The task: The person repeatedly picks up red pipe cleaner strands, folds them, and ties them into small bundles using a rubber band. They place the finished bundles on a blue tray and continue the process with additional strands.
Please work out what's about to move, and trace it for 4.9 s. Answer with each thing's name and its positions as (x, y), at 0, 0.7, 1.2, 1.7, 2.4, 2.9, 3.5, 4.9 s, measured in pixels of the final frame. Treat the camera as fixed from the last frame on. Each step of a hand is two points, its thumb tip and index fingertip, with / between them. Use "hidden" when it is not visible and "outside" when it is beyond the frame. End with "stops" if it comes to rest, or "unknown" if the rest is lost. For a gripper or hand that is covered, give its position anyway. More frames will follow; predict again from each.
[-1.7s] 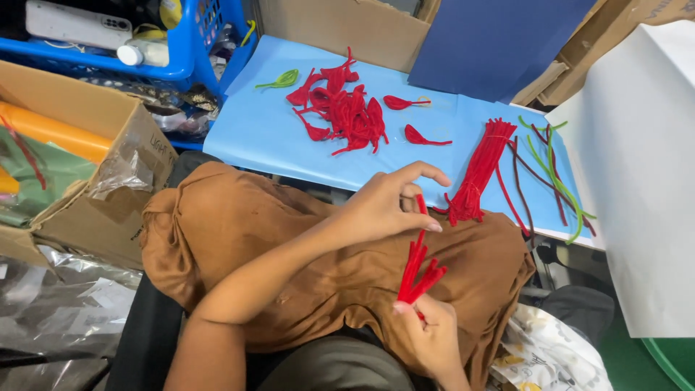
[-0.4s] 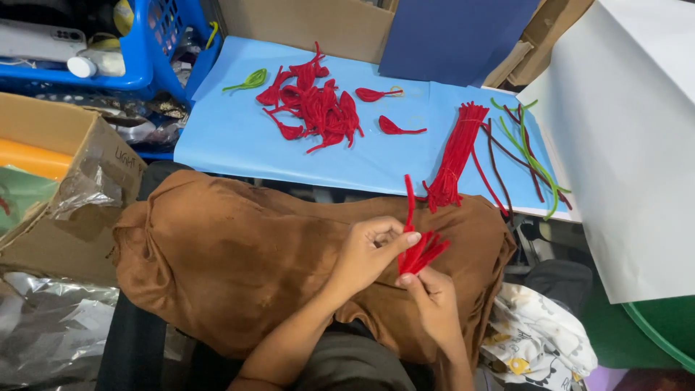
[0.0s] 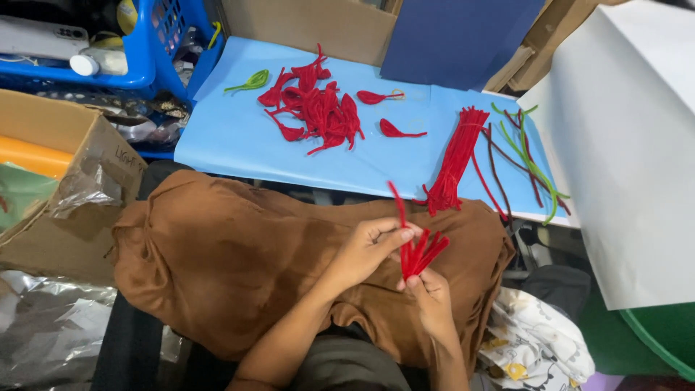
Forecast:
red pipe cleaner petal: (417, 254) (421, 249) (426, 255) (422, 246) (426, 262) (433, 254) (421, 246) (389, 223)
left hand: (410, 232)/(425, 231) (422, 250)/(426, 244) (434, 270)/(435, 253) (428, 256)/(428, 241) (439, 273)/(432, 284) (436, 276)/(449, 267) (427, 266)/(439, 244) (399, 247)/(408, 221)
right hand: (414, 275)/(402, 289) (409, 269)/(399, 279) (444, 253)/(444, 243) (445, 247)/(445, 241) (440, 254)/(438, 247) (450, 245)/(452, 233) (449, 248)/(459, 241) (423, 280)/(409, 258)

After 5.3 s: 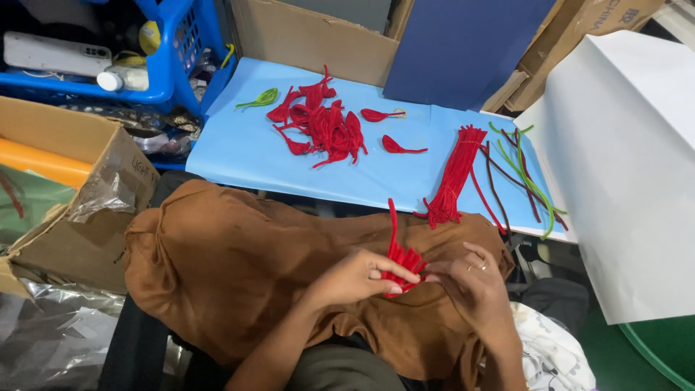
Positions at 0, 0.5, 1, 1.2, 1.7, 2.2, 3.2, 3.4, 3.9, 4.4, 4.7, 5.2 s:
red pipe cleaner petal: (404, 268) (415, 274) (419, 290) (420, 301) (424, 316) (414, 277) (412, 290) (414, 297) (416, 292) (415, 314) (414, 315) (415, 299)
left hand: (398, 291)/(417, 279) (418, 304)/(435, 286) (416, 324)/(436, 304) (416, 332)/(440, 315) (411, 350)/(439, 338) (413, 304)/(433, 284) (416, 318)/(428, 305) (417, 322)/(431, 309) (418, 319)/(432, 309) (410, 337)/(438, 329) (409, 341)/(437, 329) (407, 314)/(415, 297)
right hand: (430, 275)/(430, 270) (468, 262)/(478, 233) (447, 268)/(438, 276) (457, 253)/(414, 254) (436, 282)/(435, 274) (466, 258)/(440, 239) (439, 300)/(442, 290) (433, 320)/(441, 297) (444, 302)/(439, 286) (441, 320)/(418, 294) (441, 323)/(425, 300) (443, 308)/(441, 298)

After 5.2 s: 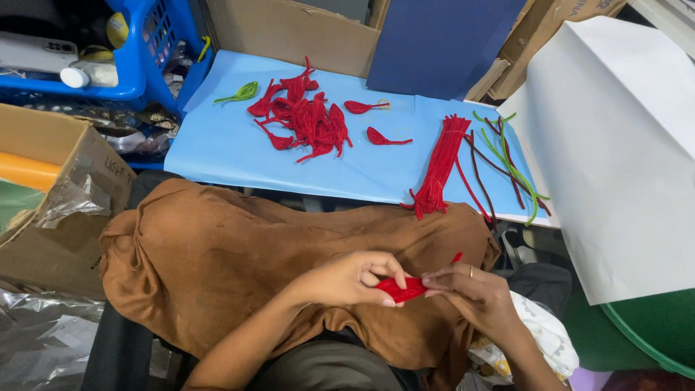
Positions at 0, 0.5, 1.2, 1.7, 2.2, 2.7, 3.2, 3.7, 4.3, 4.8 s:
red pipe cleaner petal: (402, 289) (400, 283) (406, 278) (407, 284) (410, 280) (405, 292) (397, 275) (400, 260) (399, 256) (404, 265)
left hand: (394, 304)/(402, 288) (404, 300)/(413, 293) (406, 296)/(420, 282) (408, 301)/(424, 288) (413, 304)/(425, 289) (404, 312)/(427, 298) (415, 280)/(413, 272) (420, 272)/(417, 265) (412, 262)/(412, 255) (414, 272)/(416, 262)
right hand: (430, 297)/(427, 287) (432, 283)/(418, 271) (441, 285)/(428, 261) (441, 287)/(426, 269) (440, 278)/(420, 255) (427, 295)/(425, 282) (426, 280)/(424, 277) (429, 270)/(428, 267) (445, 268)/(444, 260) (440, 257)/(444, 260)

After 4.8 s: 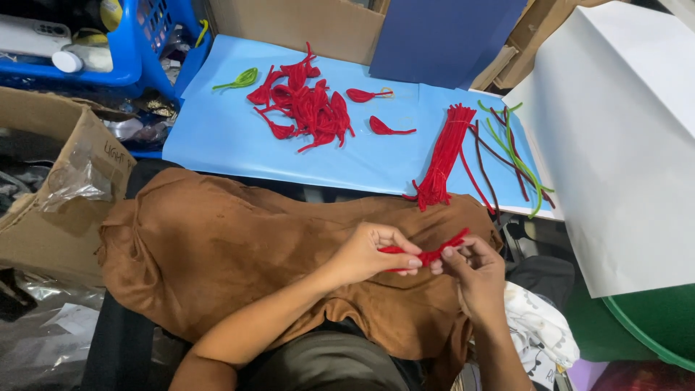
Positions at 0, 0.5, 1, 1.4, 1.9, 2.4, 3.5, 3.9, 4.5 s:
red pipe cleaner petal: (407, 257) (393, 251) (395, 253) (392, 281) (386, 315) (390, 242) (393, 259) (390, 254) (399, 257)
left hand: (418, 265)/(420, 255) (403, 262)/(405, 256) (403, 250)/(412, 244) (404, 276)/(412, 274) (403, 315)/(406, 306) (398, 233)/(403, 226) (407, 259)/(412, 256) (400, 255)/(393, 242) (401, 257)/(400, 250)
right hand: (444, 250)/(448, 253) (407, 246)/(414, 244) (413, 260)/(417, 264) (414, 265)/(419, 267) (397, 297)/(401, 301) (415, 243)/(402, 239) (422, 263)/(416, 262) (409, 257)/(407, 255) (415, 263)/(417, 248)

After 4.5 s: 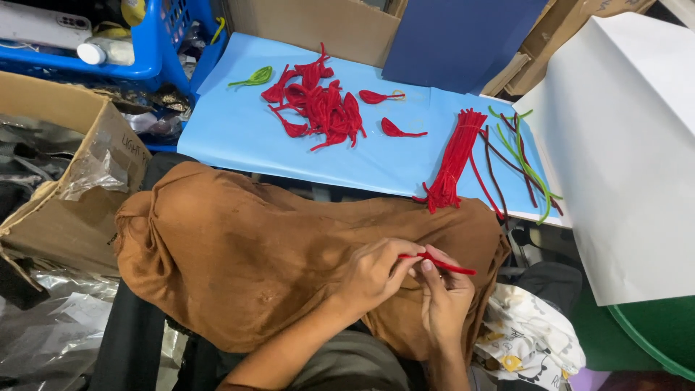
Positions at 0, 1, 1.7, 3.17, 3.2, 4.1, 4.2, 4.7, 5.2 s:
red pipe cleaner petal: (413, 256) (403, 239) (398, 258) (402, 251) (402, 251) (401, 255) (403, 256) (396, 241) (393, 246)
left hand: (416, 256)/(415, 249) (410, 244)/(412, 236) (399, 250)/(408, 245) (400, 246)/(412, 230) (399, 246)/(412, 231) (407, 268)/(411, 243) (408, 268)/(413, 250) (399, 244)/(400, 228) (400, 252)/(398, 245)
right hand: (427, 263)/(429, 249) (405, 269)/(418, 267) (408, 248)/(409, 247) (411, 244)/(414, 237) (411, 244)/(413, 237) (413, 247)/(415, 247) (420, 246)/(417, 248) (405, 243)/(407, 241) (405, 243)/(407, 238)

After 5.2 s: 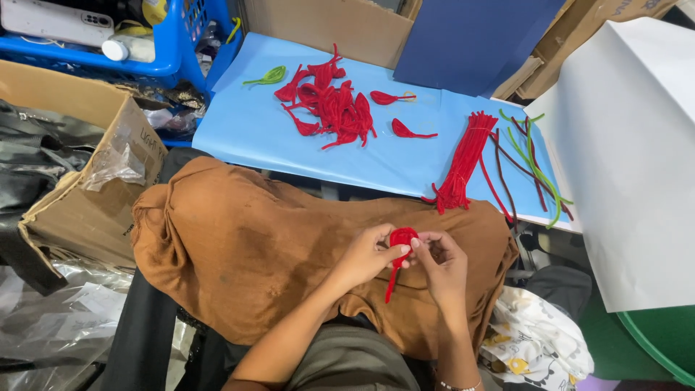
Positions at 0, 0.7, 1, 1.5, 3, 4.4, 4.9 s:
red pipe cleaner petal: (402, 243) (402, 249) (406, 250) (407, 252) (420, 251) (413, 243) (426, 251)
left hand: (409, 249)/(408, 242) (408, 248)/(413, 247) (409, 257)/(417, 250) (406, 242)/(411, 228) (414, 239)/(416, 232) (389, 229)/(405, 231) (420, 259)/(427, 237)
right hand: (414, 241)/(416, 236) (410, 242)/(416, 225) (421, 235)/(420, 241) (414, 238)/(412, 227) (429, 234)/(431, 226) (439, 261)/(425, 244) (438, 248)/(448, 222)

